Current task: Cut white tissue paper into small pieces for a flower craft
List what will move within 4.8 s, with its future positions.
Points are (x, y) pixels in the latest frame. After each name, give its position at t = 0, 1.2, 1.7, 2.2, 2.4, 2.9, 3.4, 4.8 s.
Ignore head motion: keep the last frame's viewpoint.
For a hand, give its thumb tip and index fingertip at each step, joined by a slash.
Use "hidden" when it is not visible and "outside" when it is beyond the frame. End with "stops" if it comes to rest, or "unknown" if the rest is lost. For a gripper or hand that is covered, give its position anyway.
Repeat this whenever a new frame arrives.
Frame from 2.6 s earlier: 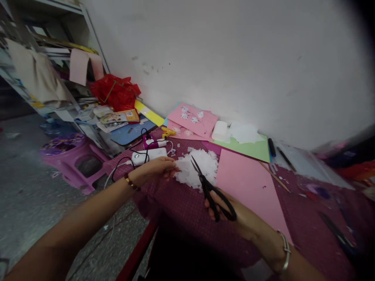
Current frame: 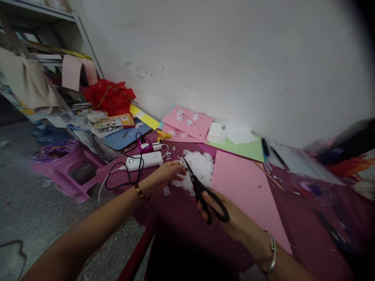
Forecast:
black-handled scissors: (198, 187) (199, 186) (201, 182) (300, 219) outside outside (233, 253) (196, 190)
white tissue strip: hidden hidden hidden (255, 267) (255, 267) (250, 232) (191, 204) (169, 169)
left hand: (188, 165)/(186, 171) (187, 164)/(186, 171) (186, 163)/(187, 171) (198, 166)/(192, 164) (236, 215)/(228, 217) (261, 238)/(254, 232) (195, 214)/(203, 198) (176, 169)/(175, 169)
right hand: (200, 192)/(199, 203) (198, 189)/(198, 197) (207, 185)/(200, 196) (333, 246)/(290, 227) outside outside outside/(221, 267) (196, 192)/(198, 209)

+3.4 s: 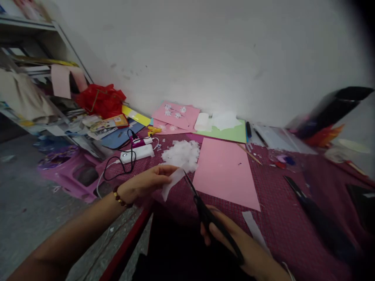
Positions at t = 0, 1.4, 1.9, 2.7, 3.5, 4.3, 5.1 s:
black-handled scissors: (203, 209) (177, 169) (179, 171) (182, 169) stops
white tissue strip: (173, 180) (157, 157) (164, 154) (166, 154) (170, 153) (171, 150) (170, 154)
left hand: (174, 186)/(183, 174) (162, 156)/(162, 156) (169, 153)/(166, 155) (169, 159)/(164, 161) (173, 157)/(170, 159) (173, 152)/(168, 154) (173, 154)/(169, 157)
right hand: (205, 223)/(197, 222) (176, 170)/(180, 184) (180, 174)/(181, 184) (180, 171)/(185, 181) stops

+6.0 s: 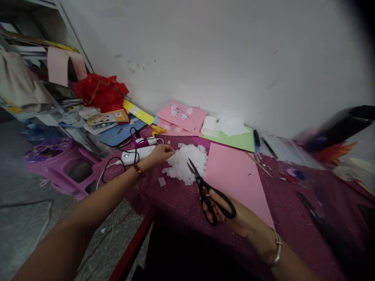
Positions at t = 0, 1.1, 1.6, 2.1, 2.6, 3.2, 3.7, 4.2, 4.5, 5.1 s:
black-handled scissors: (203, 187) (200, 185) (197, 184) (199, 185) (203, 183) (209, 182) (326, 211) outside outside (217, 221)
white tissue strip: hidden hidden hidden hidden hidden hidden (288, 264) outside outside (193, 182)
left hand: (174, 155)/(173, 156) (177, 152)/(177, 154) (176, 152)/(178, 152) (169, 158)/(175, 151) (170, 155)/(173, 155) (170, 152)/(170, 155) (210, 182)/(210, 185) (291, 278)/outside outside (192, 180)/(187, 178)
right hand: (209, 189)/(201, 196) (205, 189)/(201, 199) (202, 189)/(197, 199) (204, 188)/(199, 199) (207, 187)/(203, 197) (215, 189)/(207, 196) (373, 252)/(325, 231) outside outside (228, 239)/(212, 238)

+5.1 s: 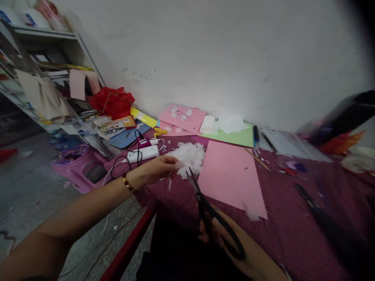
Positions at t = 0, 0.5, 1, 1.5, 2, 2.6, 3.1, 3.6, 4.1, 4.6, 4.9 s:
black-handled scissors: (204, 205) (188, 178) (190, 172) (194, 164) (197, 162) (198, 166) (199, 163) (195, 161) (195, 160) stops
white tissue strip: (178, 168) (167, 156) (170, 145) (176, 138) (177, 133) (178, 138) (173, 137) (173, 141) stops
left hand: (182, 170)/(180, 169) (172, 163)/(173, 163) (175, 158)/(174, 162) (179, 151)/(179, 156) (180, 143)/(177, 149) (184, 147)/(181, 153) (177, 147)/(176, 150) (180, 149)/(178, 153) stops
right hand: (210, 218)/(200, 220) (190, 182)/(186, 188) (188, 183)/(185, 169) (191, 167)/(189, 171) (200, 162)/(197, 174) (196, 170)/(194, 170) (203, 164)/(197, 172) (197, 161)/(194, 171) (197, 161)/(192, 170) (194, 159)/(194, 170) (195, 158)/(196, 171)

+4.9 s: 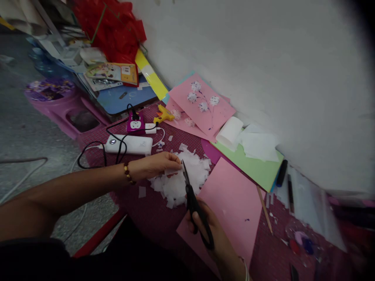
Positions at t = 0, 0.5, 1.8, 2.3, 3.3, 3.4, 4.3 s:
black-handled scissors: (192, 198) (193, 198) (196, 198) (193, 205) (203, 204) (200, 205) (267, 244)
white tissue strip: (175, 170) (172, 169) (175, 165) (173, 160) hidden hidden hidden
left hand: (182, 170)/(177, 172) (176, 170)/(173, 169) (176, 168)/(172, 167) (174, 164)/(170, 165) (169, 162)/(181, 145) (179, 171)/(191, 149) outside
right hand: (192, 210)/(187, 217) (194, 211)/(185, 207) (201, 214)/(189, 197) (195, 222)/(185, 203) (215, 223)/(195, 208) (216, 230)/(192, 211) (276, 264)/(258, 254)

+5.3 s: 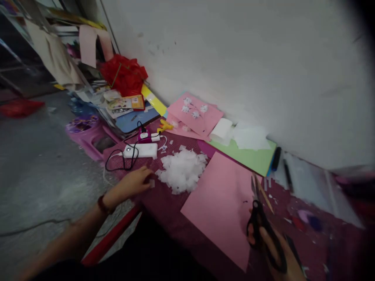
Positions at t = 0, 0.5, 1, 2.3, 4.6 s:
black-handled scissors: (259, 215) (235, 208) (226, 205) (334, 200) (320, 189)
left hand: (149, 182)/(153, 178) (170, 154)/(171, 155) (199, 151)/(200, 150) (173, 150)/(174, 152) (254, 144)/(252, 139)
right hand: (259, 226)/(252, 221) (232, 223)/(237, 208) (234, 226)/(236, 206) (332, 197)/(339, 193) unknown

